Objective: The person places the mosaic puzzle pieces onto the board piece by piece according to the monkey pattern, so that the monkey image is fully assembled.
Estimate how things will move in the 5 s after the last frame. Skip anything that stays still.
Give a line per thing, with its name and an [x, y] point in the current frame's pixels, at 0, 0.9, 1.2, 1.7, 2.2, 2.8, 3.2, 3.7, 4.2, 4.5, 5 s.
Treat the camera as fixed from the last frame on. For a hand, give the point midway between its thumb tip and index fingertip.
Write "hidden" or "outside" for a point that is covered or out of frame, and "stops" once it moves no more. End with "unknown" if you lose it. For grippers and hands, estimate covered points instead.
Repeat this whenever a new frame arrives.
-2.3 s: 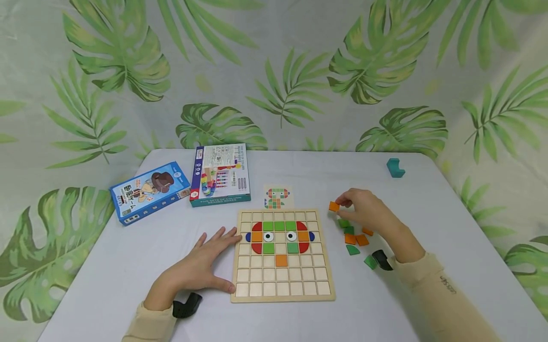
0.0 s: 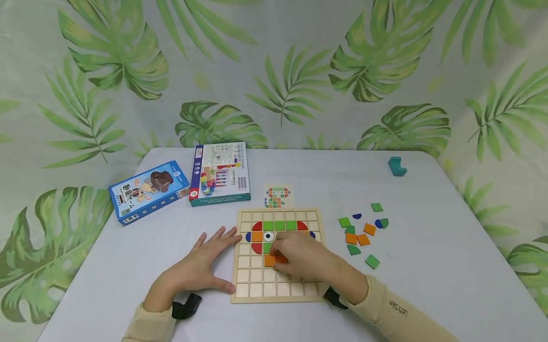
orange square tile: [370, 229] [370, 229] [370, 229] [370, 229] [370, 229] [371, 229] [370, 228] [358, 231] [326, 246] [308, 259] [287, 274]
right hand: [277, 261] [274, 262] [275, 261] [311, 244] [361, 232] [370, 232] [371, 231] [359, 232] [330, 248] [313, 260] [290, 274]

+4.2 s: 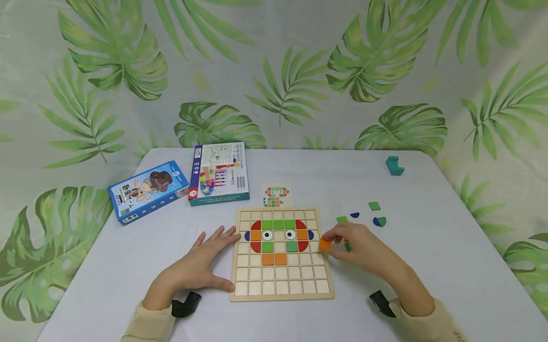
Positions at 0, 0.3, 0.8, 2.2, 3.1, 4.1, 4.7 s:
orange square tile: [325, 244] [306, 257] [285, 272] stops
right hand: [328, 246] [311, 258] [289, 272] [284, 273] [337, 228] [374, 207] [370, 210]

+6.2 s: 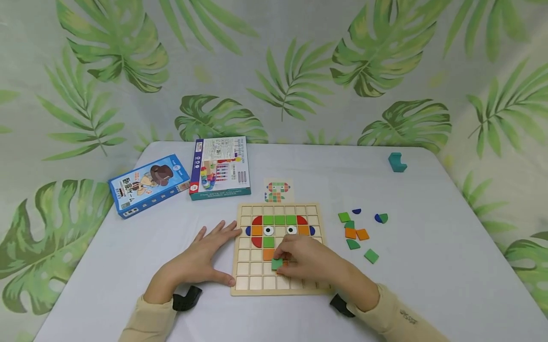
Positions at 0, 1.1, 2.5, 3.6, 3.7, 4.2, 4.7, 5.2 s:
orange square tile: [362, 234] [362, 234] [363, 234] [356, 233] [352, 236] [317, 256] [289, 279] [284, 282]
right hand: [280, 265] [274, 273] [364, 235] [360, 235] [355, 237] [322, 257] [292, 279] [288, 282]

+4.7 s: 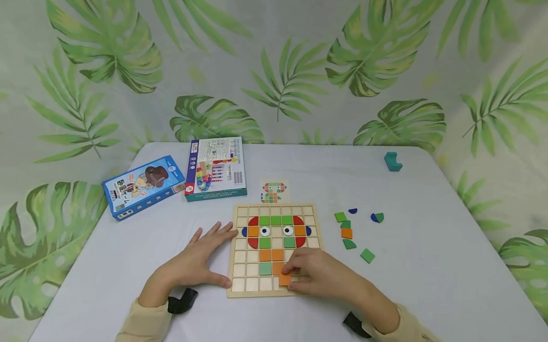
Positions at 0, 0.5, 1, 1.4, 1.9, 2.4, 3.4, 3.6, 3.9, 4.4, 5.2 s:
green square tile: [367, 256] [367, 256] [367, 256] [367, 256] [367, 256] [367, 256] [367, 256] [367, 256] [368, 255] [364, 253] [327, 257]
right hand: [289, 279] [284, 283] [285, 284] [284, 285] [281, 283] [299, 262] [367, 241] [371, 255] [370, 258] [368, 256] [335, 259]

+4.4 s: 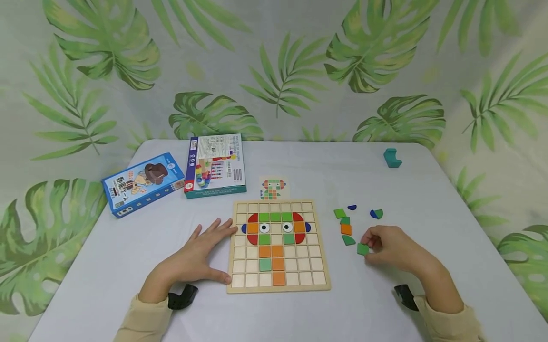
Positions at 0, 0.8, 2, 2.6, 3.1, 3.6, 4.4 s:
green square tile: [363, 249] [326, 253] [269, 279] stops
right hand: [367, 252] [334, 255] [276, 279] [274, 279] [271, 281] [285, 262] [351, 218]

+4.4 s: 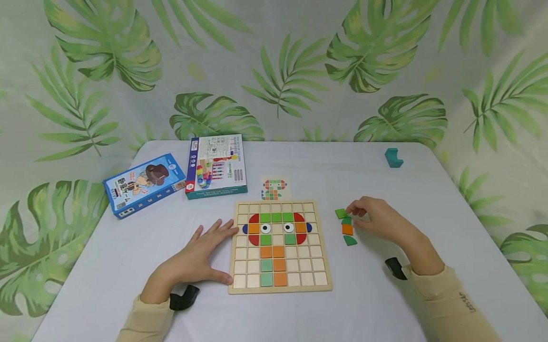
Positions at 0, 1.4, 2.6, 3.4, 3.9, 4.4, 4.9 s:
teal quarter-circle tile: [347, 220] [322, 223] [255, 253] stops
right hand: [352, 219] [326, 225] [258, 254] [256, 255] [266, 252] [318, 223] [342, 213]

